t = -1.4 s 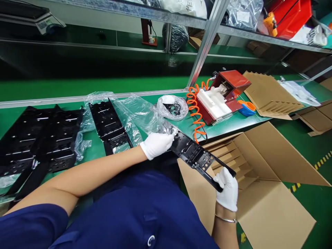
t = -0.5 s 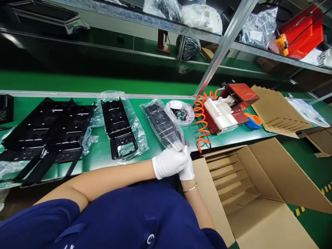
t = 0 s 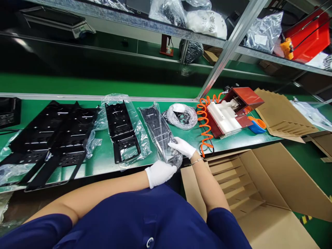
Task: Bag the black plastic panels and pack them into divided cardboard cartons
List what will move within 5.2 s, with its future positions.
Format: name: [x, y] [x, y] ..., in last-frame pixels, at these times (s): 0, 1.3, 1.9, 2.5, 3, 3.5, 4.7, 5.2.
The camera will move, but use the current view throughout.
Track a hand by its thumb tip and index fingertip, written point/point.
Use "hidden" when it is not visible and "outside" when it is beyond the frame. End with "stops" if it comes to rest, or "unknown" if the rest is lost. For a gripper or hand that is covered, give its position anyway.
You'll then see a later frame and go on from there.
black plastic panel: [160, 134] [266, 219] [257, 209] [247, 197] stops
clear plastic bag: [160, 134] [266, 219] [257, 209] [247, 197] stops
black plastic panel: [121, 131] [121, 131] [121, 131] [121, 131] [124, 130] [151, 141] [157, 143] [152, 142]
right hand: [170, 143]/[171, 142] [253, 216]/[257, 217] unknown

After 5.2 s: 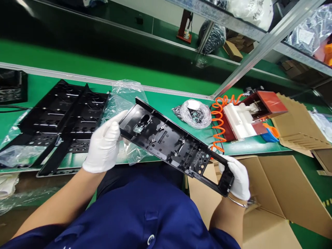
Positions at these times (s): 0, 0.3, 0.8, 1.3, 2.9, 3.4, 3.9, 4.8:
black plastic panel: [174, 145] [175, 145] [176, 144] [181, 143] [143, 125] [169, 141] [171, 145] [168, 147]
small black plastic insert: hidden hidden hidden hidden hidden [185, 113] [165, 107] [160, 110]
left hand: [118, 121]/[127, 111] [115, 117]/[127, 111] [116, 116]/[128, 111] [115, 111]/[127, 109] [112, 111]/[133, 99] [147, 113]/[167, 110] [153, 115]/[171, 114] [151, 116]/[165, 116]

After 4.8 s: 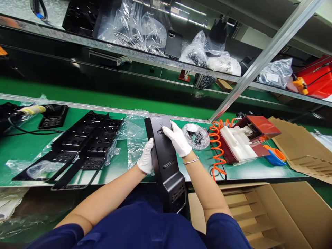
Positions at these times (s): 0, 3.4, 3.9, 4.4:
black plastic panel: [166, 163] [257, 154] stops
left hand: [153, 136]/[165, 136] [172, 162]/[170, 161] stops

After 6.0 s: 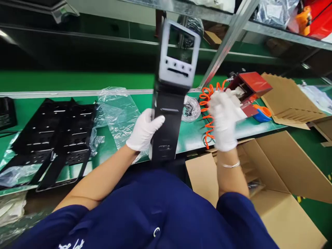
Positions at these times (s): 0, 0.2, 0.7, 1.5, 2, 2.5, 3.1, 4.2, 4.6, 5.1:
black plastic panel: [171, 93] [139, 76] [148, 76] [145, 74] [136, 89] [156, 102] [156, 106] [147, 92] [142, 81] [188, 121]
small black plastic insert: [165, 147] [159, 130] [159, 129] [151, 132] hidden hidden hidden hidden hidden hidden
left hand: [166, 117]/[158, 118] [143, 101]/[137, 109] [150, 105]/[147, 103] [136, 95]/[148, 98] unknown
right hand: [207, 109]/[206, 95] [151, 135]/[165, 116] [166, 122]/[166, 113] [160, 130]/[165, 114] [161, 141]/[157, 135] [164, 106]/[163, 108] [161, 93]/[166, 109] [156, 120]/[156, 127] [193, 114]/[185, 110] unknown

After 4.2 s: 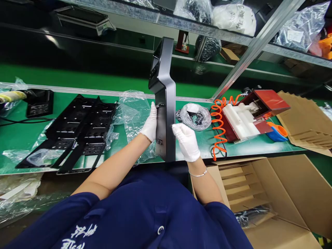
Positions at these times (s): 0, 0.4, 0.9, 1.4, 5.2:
black plastic panel: [164, 98] [162, 87] [201, 129] [204, 138] [224, 151]
clear plastic bag: [136, 123] [136, 123] [136, 123] [136, 123] [140, 112]
left hand: [153, 99]/[166, 110] [157, 102]/[153, 99] [182, 131]/[175, 124] [158, 122]/[163, 123] [154, 134]/[152, 139]
right hand: [171, 125]/[169, 131] [206, 123]/[198, 118] unknown

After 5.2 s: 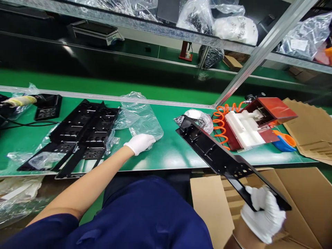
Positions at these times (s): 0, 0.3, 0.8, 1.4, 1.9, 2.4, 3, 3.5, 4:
black plastic panel: [226, 163] [204, 153] [205, 162] [199, 160] [196, 161] [183, 148] [177, 134] [166, 133] [158, 135]
clear plastic bag: [141, 119] [142, 121] [142, 119] [145, 119] [151, 119] [158, 121] [167, 123] [158, 124] [158, 134]
left hand: [154, 141]/[152, 146] [163, 138]/[157, 141] [165, 128]/[163, 132] [166, 134]/[168, 136] [174, 135]/[173, 133] [179, 138]/[179, 136] [190, 155]/[191, 154] [183, 144]/[184, 142] [180, 177]/[184, 176]
right hand: [264, 190]/[266, 209] [241, 178]/[240, 193] [240, 187]/[237, 187] [236, 181]/[231, 182] [226, 176]/[222, 177] [210, 167]/[209, 178] [195, 157]/[196, 163] [182, 152]/[185, 155] [173, 153]/[170, 146]

